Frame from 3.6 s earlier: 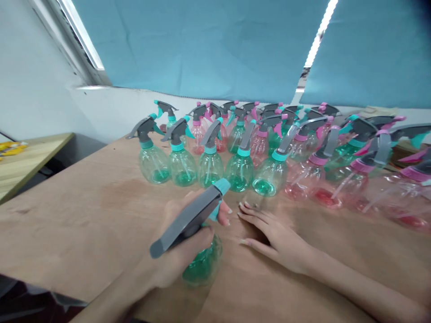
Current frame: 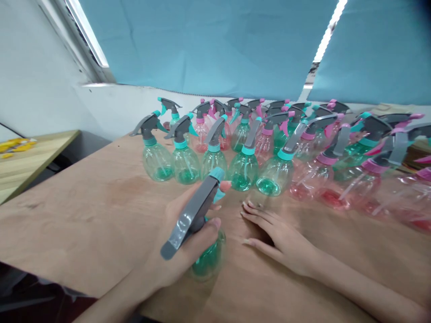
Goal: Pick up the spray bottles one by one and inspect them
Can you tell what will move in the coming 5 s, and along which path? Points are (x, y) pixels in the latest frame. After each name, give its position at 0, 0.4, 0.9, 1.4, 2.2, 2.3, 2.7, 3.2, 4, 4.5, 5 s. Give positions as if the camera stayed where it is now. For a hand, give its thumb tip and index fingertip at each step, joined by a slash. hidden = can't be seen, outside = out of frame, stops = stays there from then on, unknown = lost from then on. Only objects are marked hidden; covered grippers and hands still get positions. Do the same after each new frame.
left hand: (219, 220)/(227, 190) (220, 216)/(225, 185) (219, 219)/(227, 186) (220, 220)/(229, 189) (218, 220)/(224, 205) (216, 216)/(223, 193) (218, 218)/(227, 185) (218, 217)/(227, 187) (218, 216)/(227, 186) (219, 218)/(232, 197) unknown

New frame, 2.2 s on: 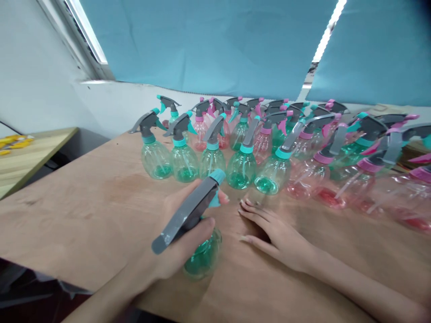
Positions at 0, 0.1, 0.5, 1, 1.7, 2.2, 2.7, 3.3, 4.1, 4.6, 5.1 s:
green spray bottle with grey trigger head: (199, 230) (201, 227) (201, 225) (201, 225) (201, 224) (204, 227) (203, 228) (201, 229) (189, 238) (102, 220) (102, 169)
left hand: (216, 216)/(222, 201) (214, 212)/(221, 190) (216, 214)/(224, 182) (216, 214)/(224, 184) (215, 212)/(224, 183) (216, 215)/(229, 194) unknown

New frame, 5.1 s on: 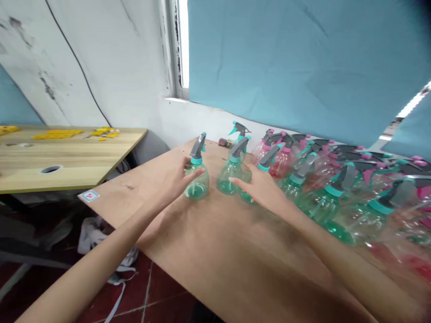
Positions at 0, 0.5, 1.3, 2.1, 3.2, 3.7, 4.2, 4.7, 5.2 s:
green spray bottle with grey trigger head: (197, 170) (201, 164) (207, 156) stops
green spray bottle with grey trigger head: (232, 170) (232, 170) (231, 169) (236, 211) (338, 263) (331, 258) (325, 253) (323, 248) (324, 247)
right hand: (232, 178)/(239, 164) (226, 173)/(234, 158) (225, 172)/(230, 162) (236, 225)/(232, 200) (343, 286)/(327, 250) (346, 283)/(328, 247) (345, 282)/(327, 247) (345, 284)/(330, 251) (346, 303)/(324, 260)

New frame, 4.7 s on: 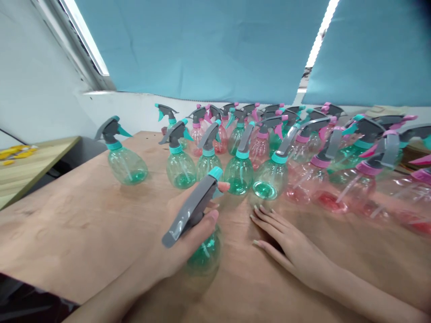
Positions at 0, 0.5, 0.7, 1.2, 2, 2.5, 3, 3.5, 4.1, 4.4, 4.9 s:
green spray bottle with grey trigger head: (200, 227) (201, 226) (201, 225) (206, 221) (210, 218) (212, 216) (213, 216) (213, 213) stops
left hand: (218, 214)/(223, 194) (215, 214)/(220, 191) (215, 213)/(218, 191) (225, 203)/(229, 185) (226, 202)/(229, 184) (228, 204)/(233, 181) (223, 206)/(235, 202) (231, 203)/(245, 187) (229, 199)/(231, 185) (226, 200)/(232, 185) (228, 200)/(236, 181)
right hand: (258, 243)/(251, 217) (255, 261)/(244, 228) (254, 263)/(244, 227) (257, 261)/(244, 226) unknown

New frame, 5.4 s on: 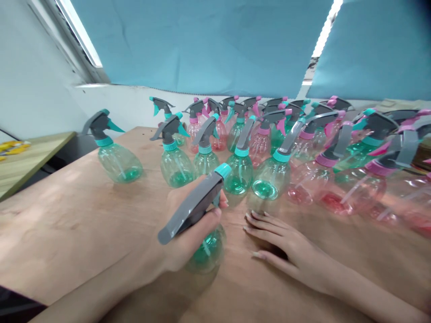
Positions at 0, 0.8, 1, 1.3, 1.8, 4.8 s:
left hand: (219, 210)/(223, 208) (223, 208)/(228, 187) (225, 209)/(233, 186) (226, 210)/(241, 190) (222, 208)/(232, 188) (215, 217)/(233, 209)

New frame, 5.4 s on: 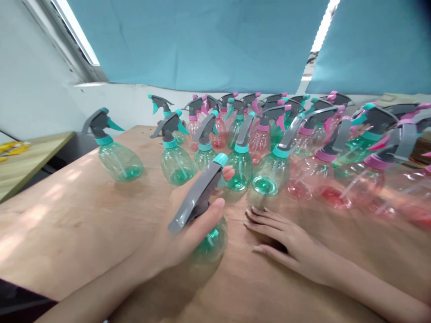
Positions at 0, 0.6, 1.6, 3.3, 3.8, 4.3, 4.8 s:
green spray bottle with grey trigger head: (205, 215) (205, 215) (205, 216) hidden (113, 194) (133, 165) (113, 164)
right hand: (257, 249)/(244, 224) (258, 249)/(244, 223) (257, 249)/(244, 223) (251, 249)/(239, 227) (214, 240)/(211, 238) (204, 230)/(202, 224) (187, 236)/(186, 232)

